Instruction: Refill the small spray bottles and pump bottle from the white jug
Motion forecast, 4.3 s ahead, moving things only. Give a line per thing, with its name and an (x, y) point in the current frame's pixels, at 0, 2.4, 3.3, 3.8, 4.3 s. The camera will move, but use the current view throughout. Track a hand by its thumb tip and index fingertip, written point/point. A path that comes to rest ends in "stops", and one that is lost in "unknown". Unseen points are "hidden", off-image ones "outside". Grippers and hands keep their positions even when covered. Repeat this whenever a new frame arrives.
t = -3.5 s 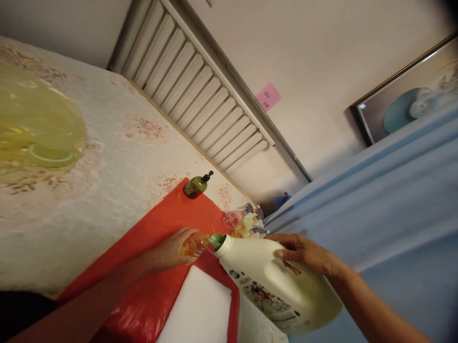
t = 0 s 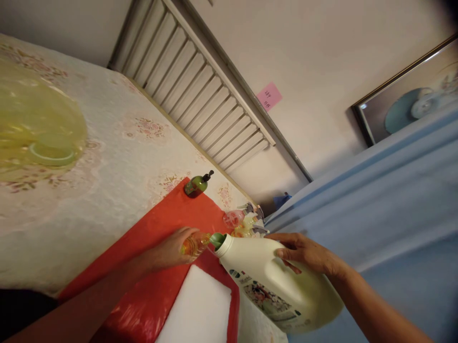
white detergent jug: (277, 283) (257, 261) (207, 198) (197, 198) (198, 198)
right hand: (275, 253)/(261, 245) (270, 253)/(271, 252) (226, 208)/(226, 200) (214, 211)/(214, 200) (229, 228)/(231, 226)

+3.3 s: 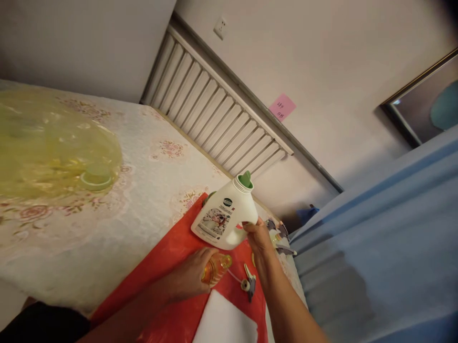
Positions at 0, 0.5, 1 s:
white detergent jug: (226, 215) (216, 216) (217, 215)
right hand: (246, 226)/(246, 217) (234, 228)/(233, 216) (251, 248)/(253, 245)

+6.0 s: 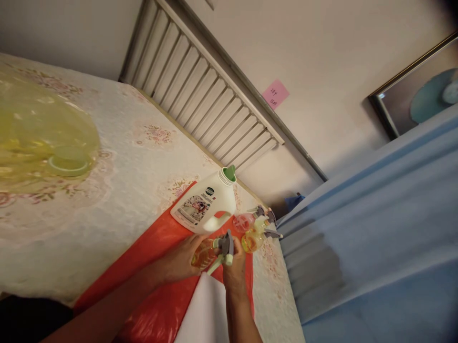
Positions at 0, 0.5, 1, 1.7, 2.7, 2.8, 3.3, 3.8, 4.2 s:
grey and cream trigger spray head: (226, 249) (224, 248) (222, 237) (225, 238) (226, 238) stops

